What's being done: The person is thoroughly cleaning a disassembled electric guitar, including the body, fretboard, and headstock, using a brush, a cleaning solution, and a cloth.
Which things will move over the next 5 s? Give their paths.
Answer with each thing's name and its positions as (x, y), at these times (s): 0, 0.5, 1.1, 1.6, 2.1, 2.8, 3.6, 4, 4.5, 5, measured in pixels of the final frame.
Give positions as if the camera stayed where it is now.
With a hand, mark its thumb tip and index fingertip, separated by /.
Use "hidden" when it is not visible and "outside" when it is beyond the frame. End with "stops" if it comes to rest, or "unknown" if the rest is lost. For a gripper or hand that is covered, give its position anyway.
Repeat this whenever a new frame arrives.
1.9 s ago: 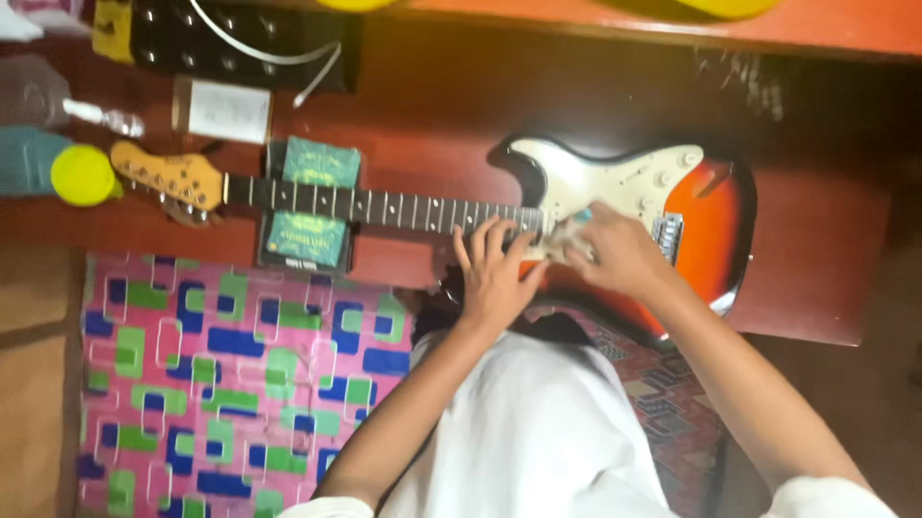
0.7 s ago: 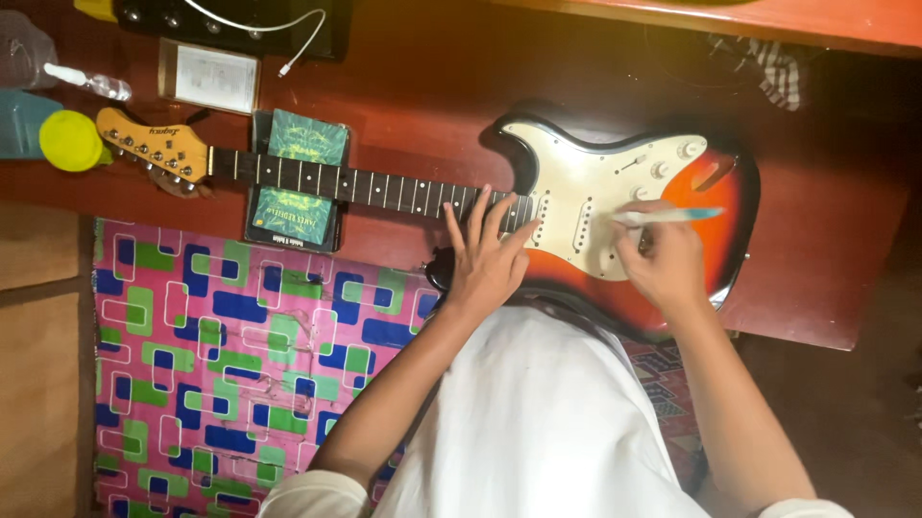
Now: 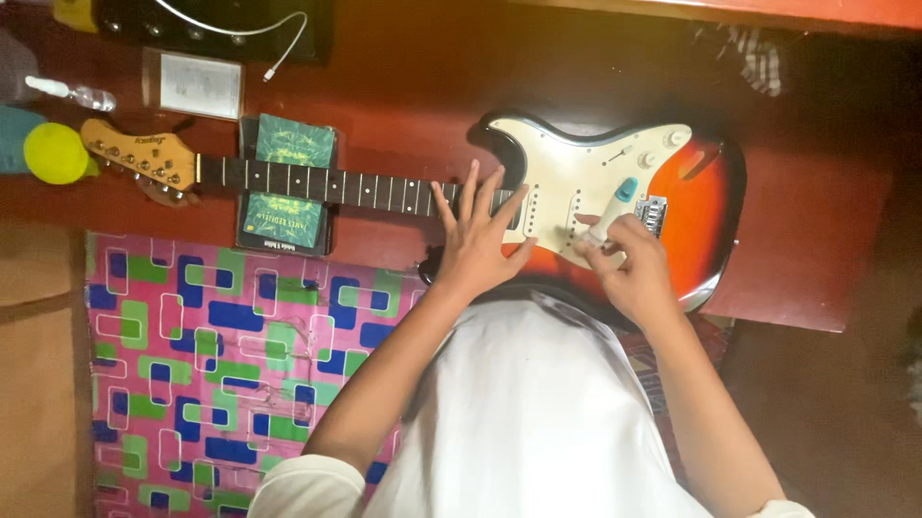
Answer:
small white brush with teal tip: (609, 216) (615, 219) (599, 183) (594, 177) (625, 184) (611, 175) (603, 165) (602, 202) (631, 213) (621, 221)
left hand: (529, 241)/(527, 192) (532, 240)/(537, 192) (514, 245)/(526, 211) (509, 234)/(524, 208) (512, 250)/(528, 211) (528, 254)/(528, 207) (498, 253)/(504, 229) (562, 258)/(553, 211) (592, 255)/(573, 197) (603, 253)/(577, 199)
right hand: (580, 247)/(593, 248) (582, 250)/(595, 249) (559, 225)/(557, 209) (556, 219)/(554, 206) (572, 210)/(578, 194) (563, 212)/(559, 202) (568, 201)/(592, 203) (564, 220)/(584, 223) (613, 236)/(633, 239) (612, 243)/(633, 243)

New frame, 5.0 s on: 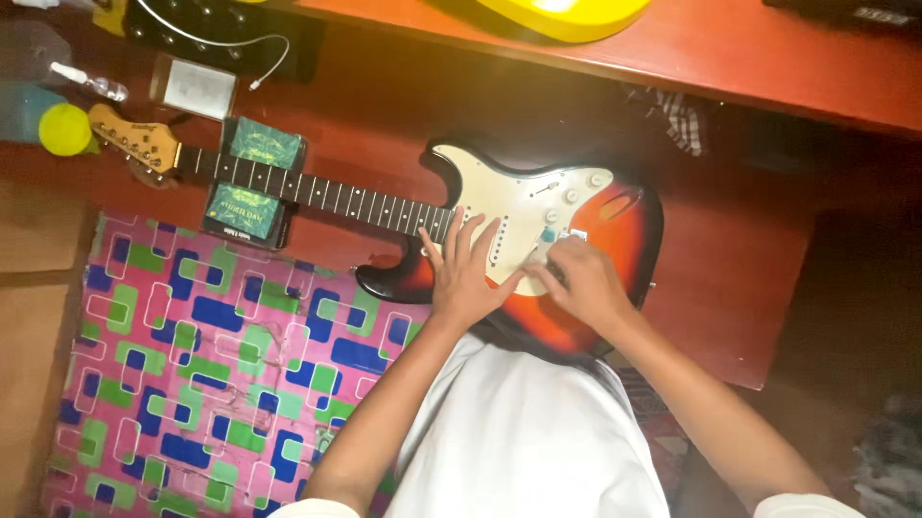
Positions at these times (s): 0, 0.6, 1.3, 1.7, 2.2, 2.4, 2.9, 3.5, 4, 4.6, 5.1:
small white brush with teal tip: (542, 249) (578, 193) (642, 186) (597, 191) (609, 198) (595, 220) (578, 280) (563, 257) (645, 194) (636, 209) (480, 266)
left hand: (521, 277)/(499, 223) (516, 270)/(492, 225) (534, 239)/(536, 210) (516, 246)/(513, 215) (538, 200)/(543, 194) (540, 196)/(542, 193) (538, 198)/(543, 198) (543, 199)/(549, 196) (528, 235)/(539, 189) (451, 245)/(451, 207) (431, 249)/(429, 210)
right hand: (531, 269)/(552, 272) (564, 211)/(568, 206) (598, 179)/(615, 190) (575, 196)/(583, 207) (557, 191)/(574, 195) (550, 217)/(567, 212) (570, 287)/(562, 279) (560, 266)/(557, 255) (616, 203)/(624, 203) (605, 206)/(620, 197) (458, 276)/(455, 264)

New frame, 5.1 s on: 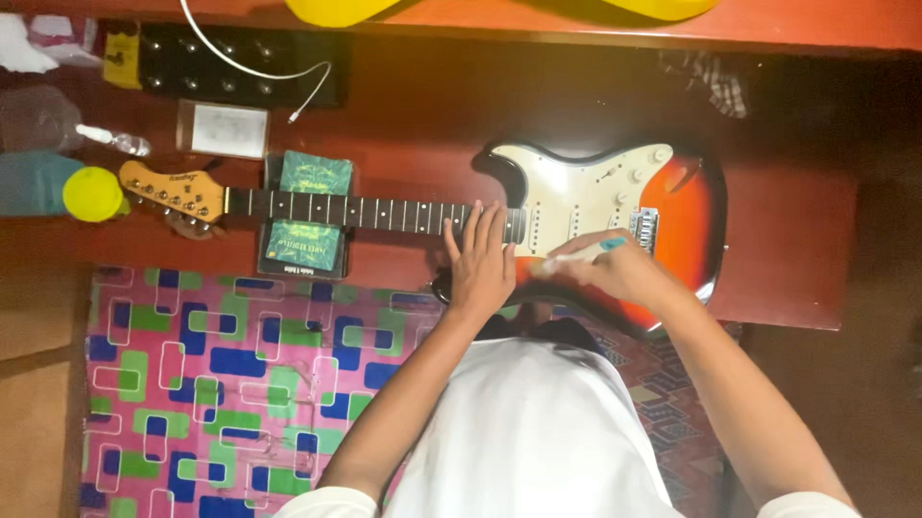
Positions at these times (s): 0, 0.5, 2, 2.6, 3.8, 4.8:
small white brush with teal tip: (579, 255) (491, 177) (520, 197) (524, 219) (496, 233) (478, 240)
left hand: (512, 248)/(503, 210) (459, 274)/(458, 238) (511, 258)/(468, 189) (522, 251)/(462, 184) (476, 246)/(470, 166) (474, 263)/(467, 172)
right hand: (559, 268)/(549, 258) (490, 189)/(486, 186) (511, 229)/(501, 198) (518, 227)/(513, 222) (488, 246)/(489, 230) (482, 258)/(477, 239)

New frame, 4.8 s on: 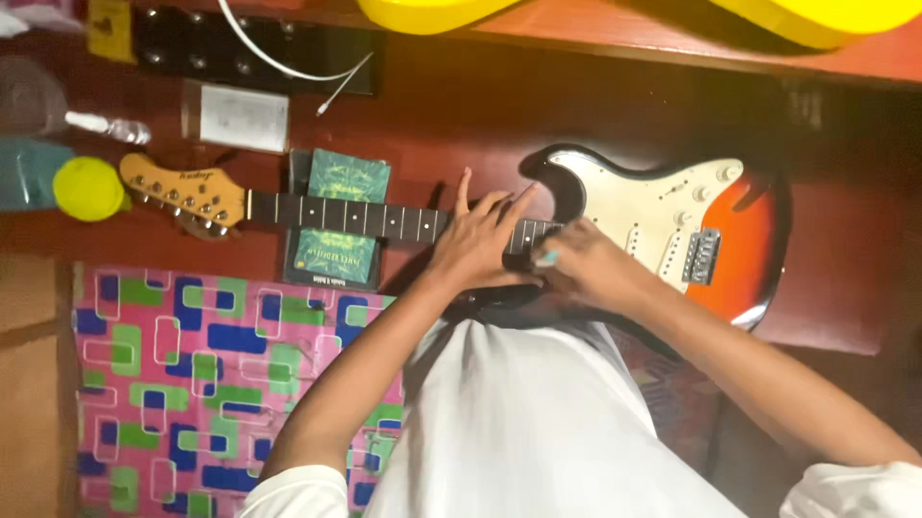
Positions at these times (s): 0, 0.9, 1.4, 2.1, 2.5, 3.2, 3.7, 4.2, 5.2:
small white brush with teal tip: (543, 259) (567, 200) (563, 197) (535, 247) (572, 192) (527, 230) (533, 214) (520, 222) (486, 231)
left hand: (537, 283)/(538, 185) (548, 278)/(514, 199) (504, 258)/(473, 201) (493, 252)/(475, 210) (484, 252)/(469, 191) (479, 252)/(465, 183) (476, 245)/(462, 187) (468, 244)/(460, 184) (452, 259)/(454, 211)
right hand: (545, 277)/(543, 259) (556, 205)/(561, 197) (550, 210)/(552, 201) (517, 261)/(516, 254) (541, 203)/(550, 192) (514, 236)/(517, 229) (513, 212)/(524, 207) (485, 248)/(484, 232) (473, 230)/(486, 220)

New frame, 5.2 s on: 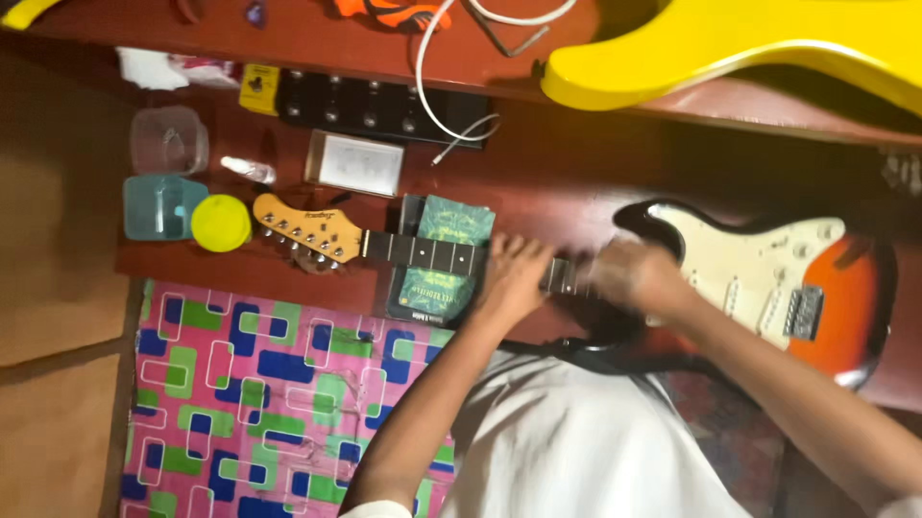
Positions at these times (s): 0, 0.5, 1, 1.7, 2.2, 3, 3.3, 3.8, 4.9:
small white brush with teal tip: (598, 273) (583, 307) (595, 232) (564, 289) (566, 263) (559, 243) (545, 272) (560, 237) (533, 179)
left hand: (546, 297)/(553, 251) (540, 277)/(543, 253) (545, 283)/(545, 246) (503, 272)/(466, 223) (483, 282)/(408, 255) (487, 281)/(473, 223) (479, 288)/(472, 228) (486, 288)/(464, 227) (482, 280)/(455, 224)
right hand: (585, 271)/(597, 262) (582, 306)/(587, 299) (575, 242)/(589, 232) (546, 290)/(561, 280) (541, 273)/(559, 265) (529, 253)/(544, 241) (524, 283)/(527, 266) (536, 249)/(552, 228) (518, 193)/(535, 181)

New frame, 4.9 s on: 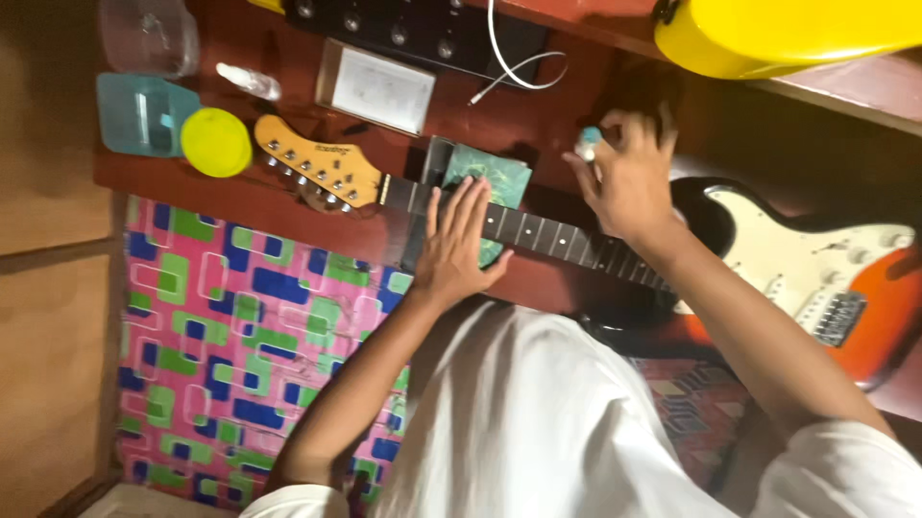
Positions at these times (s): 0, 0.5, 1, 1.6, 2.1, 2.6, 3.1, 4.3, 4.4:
small white brush with teal tip: (586, 145) (522, 230) (499, 265) (477, 278) (501, 222) (516, 143) (443, 235) (438, 192) (445, 147)
left hand: (510, 252)/(490, 188) (506, 260)/(475, 180) (492, 270)/(452, 183) (473, 264)/(454, 186) (473, 261)/(432, 172) (468, 254)/(419, 170) (429, 249)/(391, 169) (432, 251)/(373, 187) (431, 259)/(370, 204)
right hand: (566, 159)/(588, 148) (534, 218)/(531, 226) (489, 254)/(490, 244) (490, 276)/(468, 248) (470, 214)/(484, 204) (506, 154)/(526, 158) (453, 237)/(445, 217) (428, 201)/(442, 190) (431, 167)/(447, 156)

